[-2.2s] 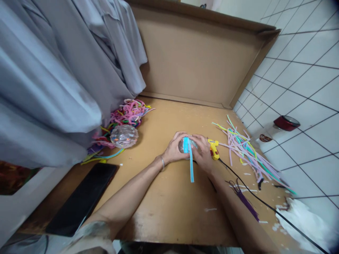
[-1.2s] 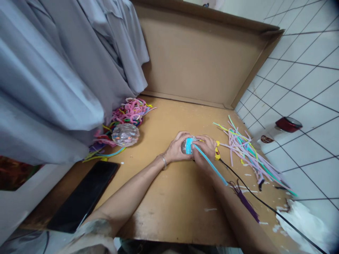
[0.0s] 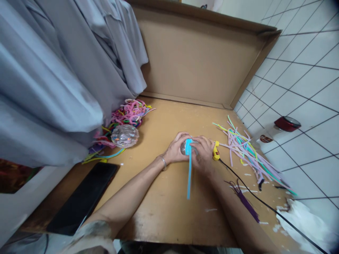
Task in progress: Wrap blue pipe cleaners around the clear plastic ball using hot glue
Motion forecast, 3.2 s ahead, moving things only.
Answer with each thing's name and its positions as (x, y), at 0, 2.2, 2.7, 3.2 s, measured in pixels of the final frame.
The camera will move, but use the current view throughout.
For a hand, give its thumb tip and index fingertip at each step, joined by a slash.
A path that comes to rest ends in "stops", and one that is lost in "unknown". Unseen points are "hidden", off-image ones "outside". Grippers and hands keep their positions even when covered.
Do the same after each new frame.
blue pipe cleaner: (190, 171) (196, 181) stops
left hand: (192, 158)/(192, 139) (194, 164)/(196, 146) stops

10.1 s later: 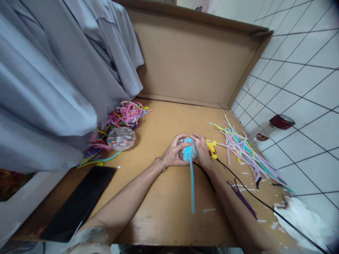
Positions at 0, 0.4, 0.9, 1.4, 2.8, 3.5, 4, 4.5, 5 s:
blue pipe cleaner: (192, 179) (192, 179) (190, 173) (191, 168) (195, 167) (201, 168) (203, 167) (203, 166) (191, 143)
left hand: (190, 162)/(191, 146) (190, 162)/(191, 145) (190, 159)/(188, 141) (188, 157)/(188, 140) (190, 156)/(190, 141) (189, 156)/(188, 135) (190, 157)/(191, 138) (191, 159)/(191, 139) (190, 154)/(186, 136)
right hand: (197, 140)/(188, 137) (194, 141)/(185, 140) (196, 140)/(187, 138) (188, 147)/(185, 141) (188, 147)/(186, 144) (189, 147)/(187, 146) (190, 147)/(187, 145) (189, 146)/(187, 145) (194, 145)/(191, 138)

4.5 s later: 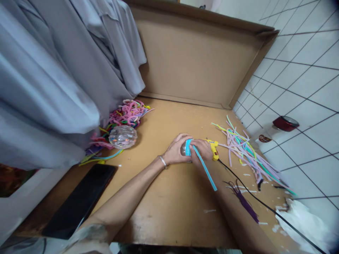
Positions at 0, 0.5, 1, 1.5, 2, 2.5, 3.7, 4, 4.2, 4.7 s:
blue pipe cleaner: (205, 167) (193, 143) (179, 130) (176, 132) (179, 134) (187, 140) (189, 143) stops
yellow hot glue gun: (214, 148) (214, 148) (208, 143) (209, 141) (214, 132) (208, 134) stops
left hand: (192, 160)/(193, 139) (191, 154)/(188, 136) (189, 149)/(184, 134) (189, 149)/(184, 134) (190, 150)/(185, 134) (191, 151)/(187, 135) stops
right hand: (191, 146)/(189, 145) (196, 145)/(193, 138) (205, 145)/(216, 147) (208, 145)/(215, 145) (211, 137)/(218, 135) (207, 140)/(212, 138) stops

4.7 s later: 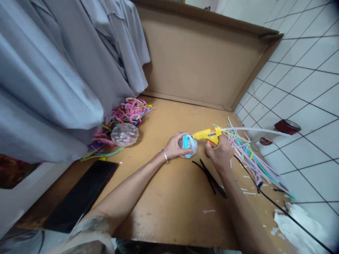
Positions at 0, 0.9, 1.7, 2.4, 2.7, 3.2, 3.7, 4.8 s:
blue pipe cleaner: (191, 143) (191, 143) (191, 142) (191, 143) (191, 143) (192, 143) (193, 144) (207, 156)
yellow hot glue gun: (210, 135) (210, 135) (210, 135) (210, 135) (210, 134) (215, 134) (208, 140) (216, 148)
right hand: (210, 141)/(213, 140) (210, 141)/(213, 140) (209, 141)/(213, 141) (209, 141)/(213, 141) (209, 141)/(213, 142) (211, 138)/(216, 139) (210, 145)/(213, 145) (195, 145)/(191, 143)

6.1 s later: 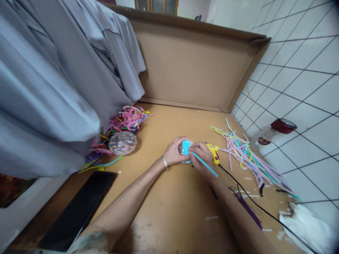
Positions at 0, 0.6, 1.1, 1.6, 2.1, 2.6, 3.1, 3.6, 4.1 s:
blue pipe cleaner: (204, 163) (203, 164) (203, 165) (203, 163) (203, 164) (203, 164) (202, 165) (190, 147) (188, 148)
left hand: (190, 157)/(189, 141) (190, 157)/(188, 137) (191, 157)/(188, 139) (192, 157)/(188, 143) (192, 157)/(190, 144) (192, 157)/(189, 144) (192, 167)/(189, 145) (190, 156)/(185, 140) (189, 156)/(185, 142)
right hand: (191, 152)/(187, 151) (191, 152)/(187, 151) (191, 152)/(187, 151) (191, 152)/(188, 150) (191, 151)/(188, 151) (191, 152)/(188, 150) (192, 152)/(187, 150) (192, 151)/(190, 143) (190, 151)/(188, 146)

